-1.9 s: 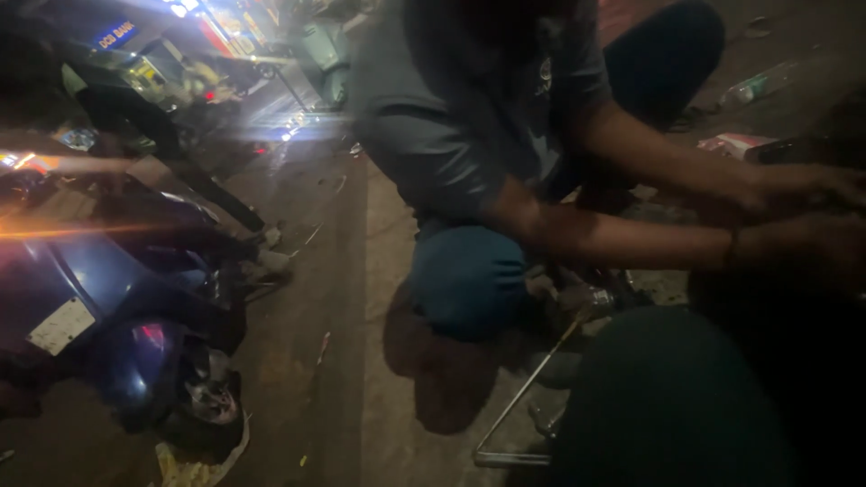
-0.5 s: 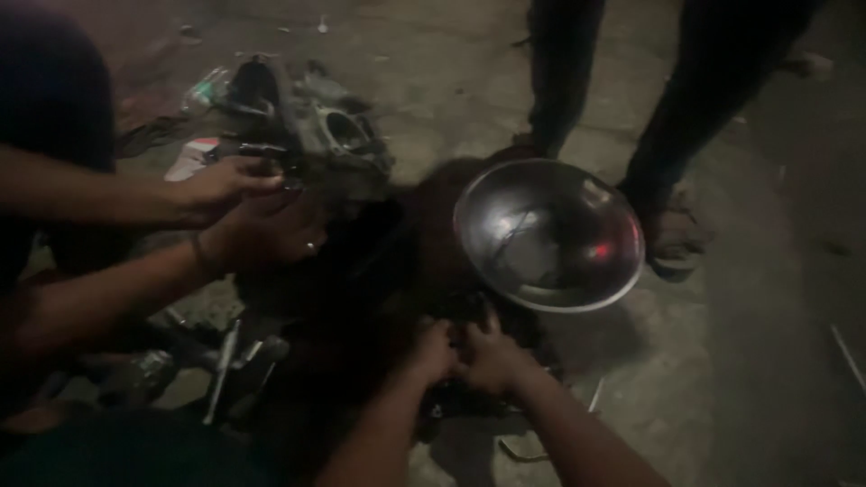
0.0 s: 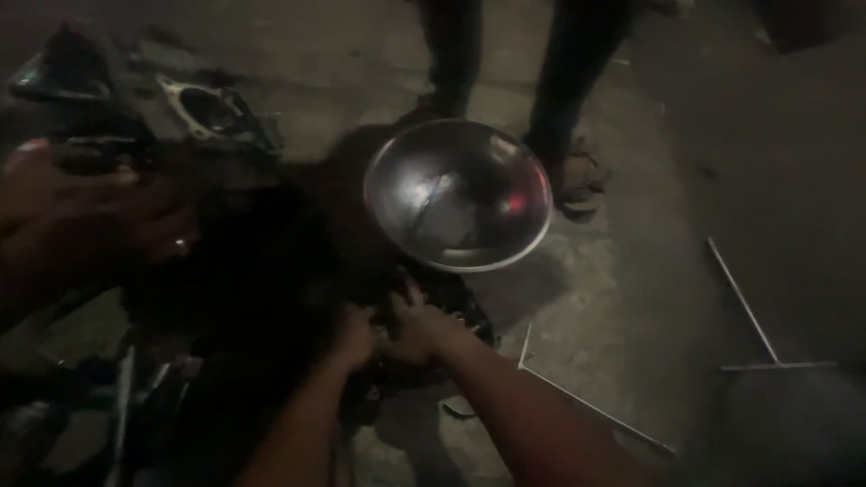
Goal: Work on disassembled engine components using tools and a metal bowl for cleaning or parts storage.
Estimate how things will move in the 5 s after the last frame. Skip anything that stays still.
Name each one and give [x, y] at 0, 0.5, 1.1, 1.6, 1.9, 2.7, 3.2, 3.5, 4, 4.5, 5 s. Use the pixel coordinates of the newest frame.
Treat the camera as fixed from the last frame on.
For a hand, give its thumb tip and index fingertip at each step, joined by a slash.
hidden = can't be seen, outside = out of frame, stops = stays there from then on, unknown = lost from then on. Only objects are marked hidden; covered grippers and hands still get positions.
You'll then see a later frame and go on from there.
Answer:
left hand: [369, 333]/[372, 310] [379, 325]/[379, 320] [385, 328]/[387, 323] [389, 330]/[384, 312] [386, 329]/[378, 309] [390, 318]/[381, 312] [393, 320]/[386, 304] [378, 308]/[378, 304] [387, 324]/[386, 314] [374, 298]/[379, 296] [385, 321]/[391, 305]
right hand: [379, 349]/[388, 297] [378, 350]/[396, 286] [385, 356]/[400, 288] [386, 357]/[395, 283] [387, 353]/[396, 285] [398, 350]/[396, 294] [388, 340]/[394, 285] [388, 341]/[395, 281] [392, 346]/[399, 279] [394, 348]/[403, 282] [393, 345]/[403, 284]

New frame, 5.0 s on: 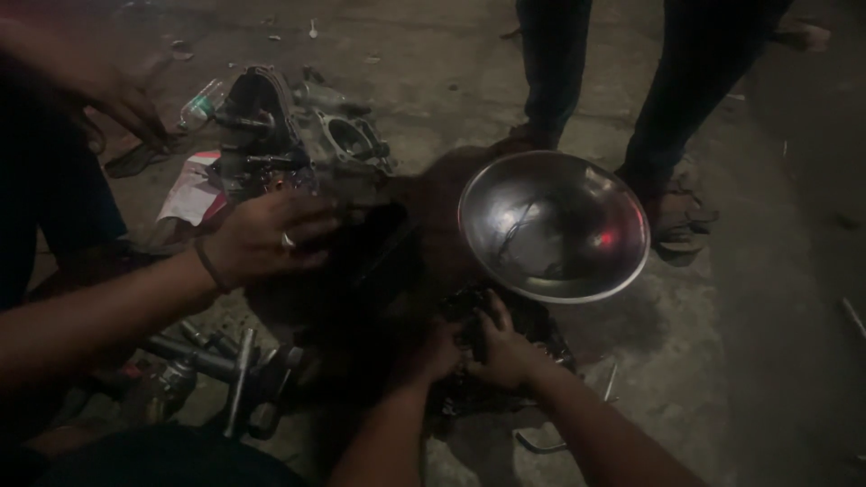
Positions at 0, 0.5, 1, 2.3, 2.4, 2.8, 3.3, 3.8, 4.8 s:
left hand: [458, 340]/[465, 324] [467, 347]/[462, 330] [465, 347]/[466, 325] [463, 343]/[462, 317] [457, 329]/[455, 315] [471, 344]/[472, 322] [455, 320]/[463, 300] [474, 359]/[476, 323] [478, 362]/[476, 333]
right hand: [467, 366]/[482, 307] [468, 367]/[479, 303] [470, 367]/[480, 304] [471, 364]/[487, 304] [471, 364]/[487, 303] [475, 365]/[487, 302] [472, 367]/[465, 326] [481, 363]/[487, 305] [477, 362]/[488, 304]

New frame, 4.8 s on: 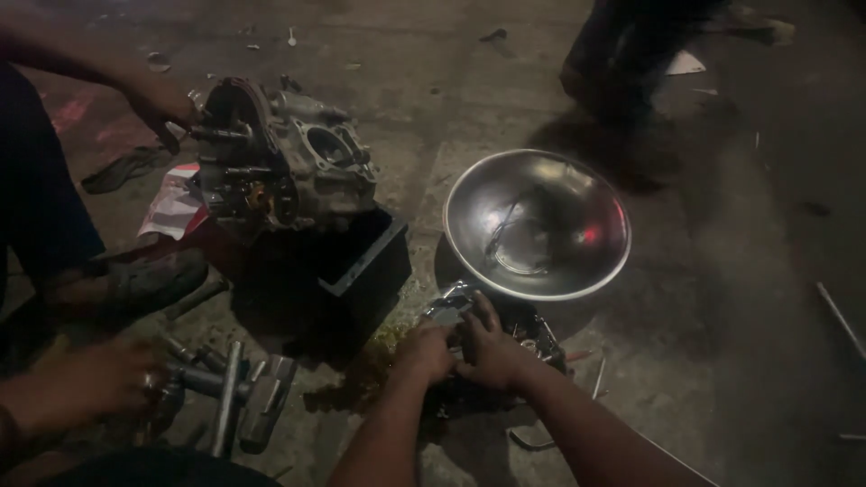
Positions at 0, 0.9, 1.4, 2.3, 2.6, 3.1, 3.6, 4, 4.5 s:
left hand: [458, 369]/[455, 339] [446, 346]/[447, 325] [451, 369]/[450, 332] [449, 365]/[451, 338] [442, 351]/[447, 322] [444, 363]/[447, 337] [439, 353]/[446, 335] [440, 339]/[443, 327] [446, 349]/[448, 339]

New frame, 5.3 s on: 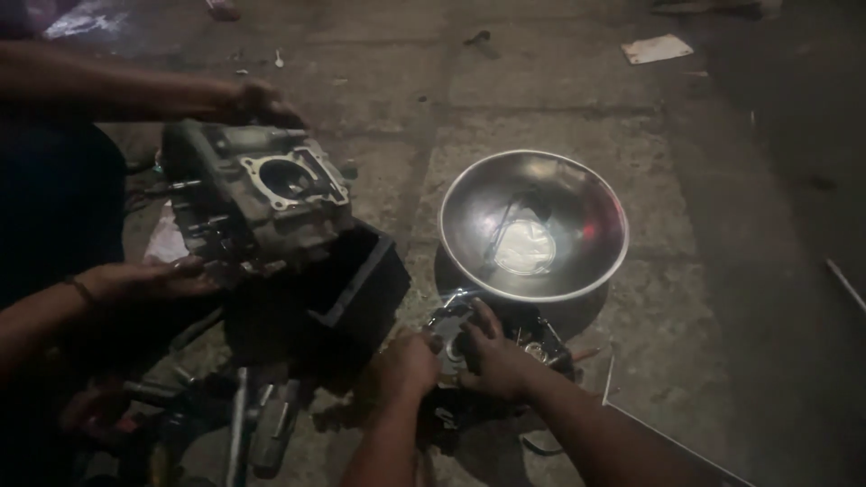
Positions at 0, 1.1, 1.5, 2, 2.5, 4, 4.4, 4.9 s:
left hand: [429, 353]/[431, 348] [434, 356]/[434, 348] [430, 354]/[430, 344] [433, 353]/[432, 345] [431, 357]/[431, 347] [454, 368]/[453, 338] [451, 362]/[451, 336] [454, 355]/[458, 344]

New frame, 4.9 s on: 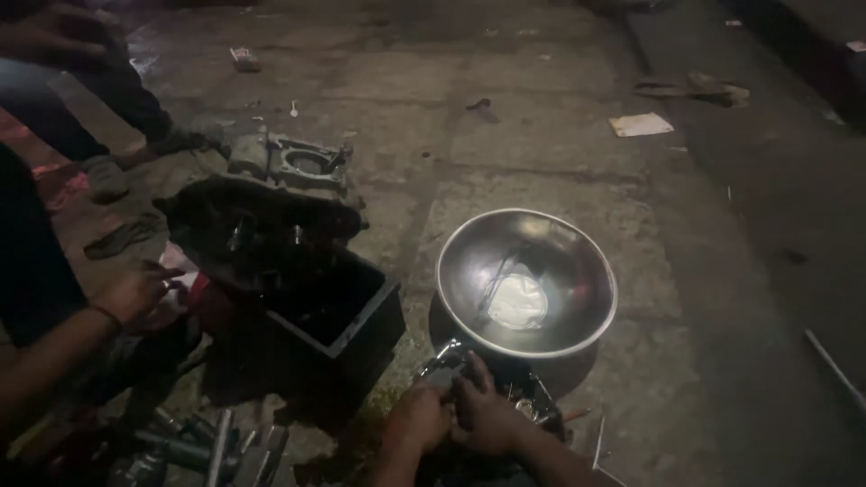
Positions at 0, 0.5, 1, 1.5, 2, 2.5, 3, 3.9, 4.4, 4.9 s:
left hand: [444, 413]/[448, 401] [451, 409]/[447, 401] [444, 410]/[440, 406] [443, 412]/[439, 402] [437, 410]/[431, 399] [440, 406]/[439, 387] [416, 398]/[413, 390] [448, 415]/[446, 399] [450, 428]/[450, 399] [454, 429]/[452, 395]

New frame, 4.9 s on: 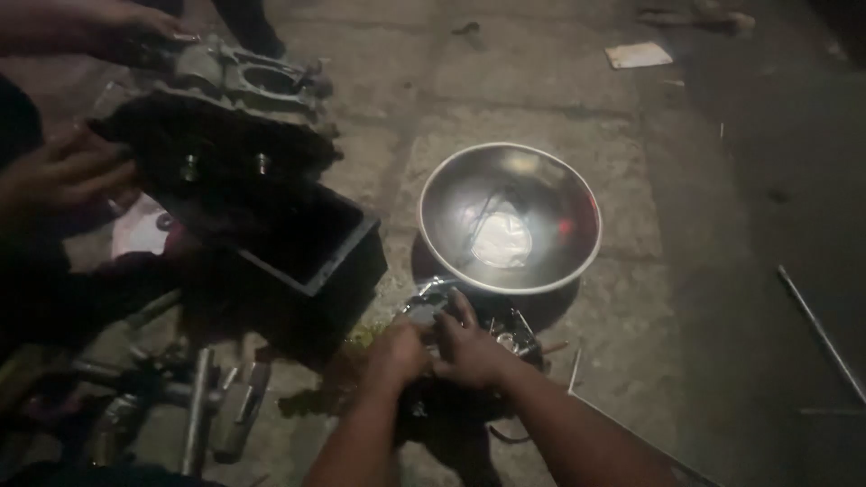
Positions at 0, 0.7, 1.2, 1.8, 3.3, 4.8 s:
left hand: [434, 361]/[434, 331] [431, 363]/[438, 332] [427, 350]/[432, 330] [416, 336]/[430, 321] [421, 327]/[422, 319] [443, 340]/[439, 319]

